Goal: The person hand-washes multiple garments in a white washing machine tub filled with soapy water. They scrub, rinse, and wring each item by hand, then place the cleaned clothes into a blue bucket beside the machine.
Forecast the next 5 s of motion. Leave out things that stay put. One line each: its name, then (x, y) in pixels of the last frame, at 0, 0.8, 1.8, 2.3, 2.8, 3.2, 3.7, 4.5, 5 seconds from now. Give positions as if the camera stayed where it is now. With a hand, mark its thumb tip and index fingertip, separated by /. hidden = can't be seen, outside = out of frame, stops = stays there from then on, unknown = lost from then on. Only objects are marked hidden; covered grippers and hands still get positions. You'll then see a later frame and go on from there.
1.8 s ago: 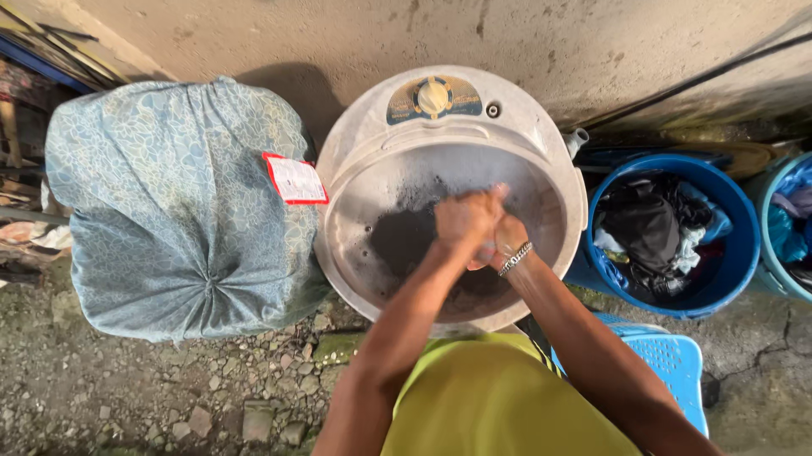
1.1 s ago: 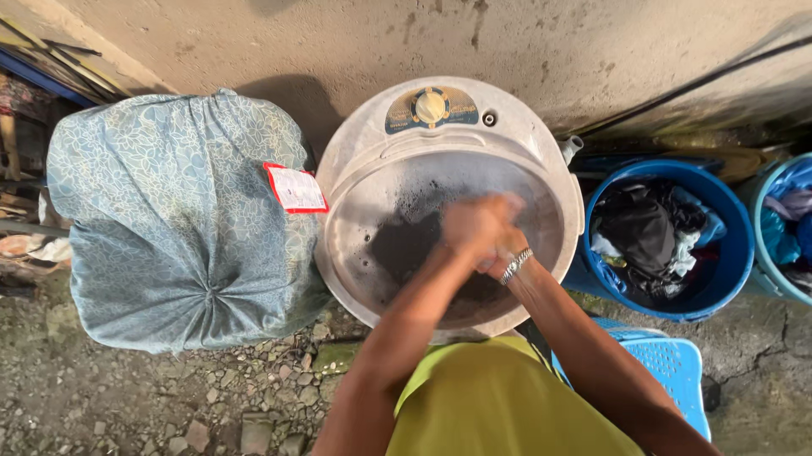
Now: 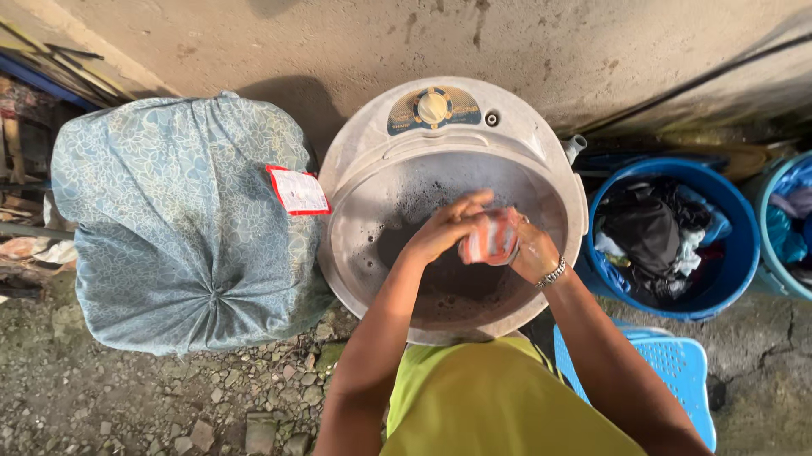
small pink cloth: (490, 238) (500, 239) (464, 238) (473, 245) (469, 236) (462, 237) (463, 224) (609, 210) (704, 201)
left hand: (480, 222)/(488, 206) (507, 233)/(506, 233) (448, 255)/(436, 238) (535, 260)/(519, 257) (445, 200)/(437, 209) (453, 264)/(454, 236) (454, 197)/(455, 190) (519, 211)/(517, 221) (552, 238)/(545, 224)
right hand: (514, 211)/(488, 220) (505, 203)/(482, 223) (468, 256)/(467, 252) (502, 219)/(473, 219) (496, 213)/(478, 222) (487, 232)/(491, 239) (480, 205)/(471, 210) (524, 222)/(499, 229) (728, 218)/(688, 215)

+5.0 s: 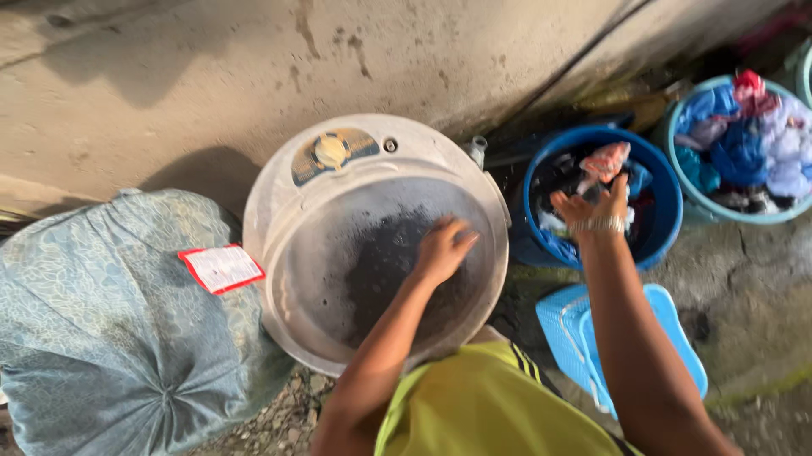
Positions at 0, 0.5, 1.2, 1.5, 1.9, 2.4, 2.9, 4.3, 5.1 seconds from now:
black shorts: hidden hidden hidden (386, 274) (361, 264) (385, 250) (396, 241) (389, 273) (417, 256)
left hand: (474, 238)/(466, 225) (400, 327)/(394, 314) (407, 300)/(403, 298) (378, 258)/(382, 261) (311, 259)/(319, 258) (372, 271)/(365, 266) (407, 286)/(408, 281) (347, 269)/(352, 255) (416, 289)/(393, 280)
right hand: (621, 176)/(591, 180) (445, 245)/(438, 239) (433, 267)/(432, 255) (428, 291)/(430, 262) (398, 270)/(394, 259) (428, 227)/(431, 219) (437, 258)/(438, 249) (428, 262)/(414, 212) (433, 223)/(416, 231)

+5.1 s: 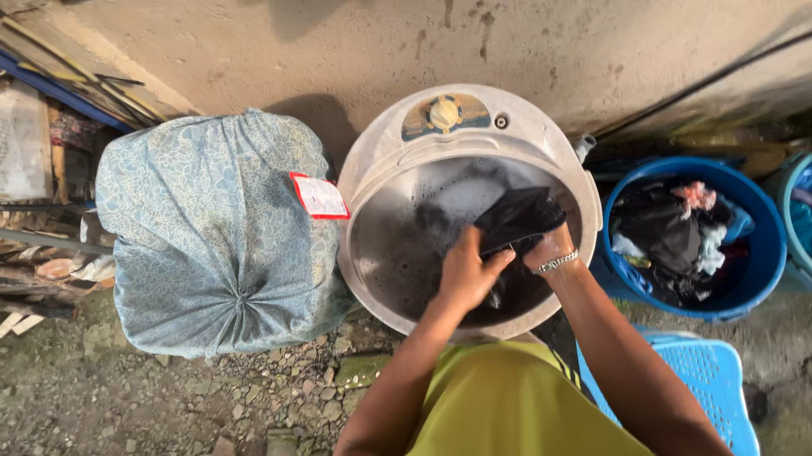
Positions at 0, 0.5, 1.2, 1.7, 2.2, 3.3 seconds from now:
black shorts: (518, 225) (493, 219) (476, 224) (513, 213) (504, 215) (498, 227)
left hand: (520, 251)/(494, 240) (455, 212)/(457, 188) (428, 200)/(416, 179) (505, 226)/(512, 219) (447, 194)/(439, 184) (400, 228)/(401, 227)
right hand: (535, 201)/(515, 205) (534, 201)/(531, 207) (509, 194)/(504, 200) (515, 205)/(522, 209) (567, 208)/(565, 201) (578, 213)/(563, 203)

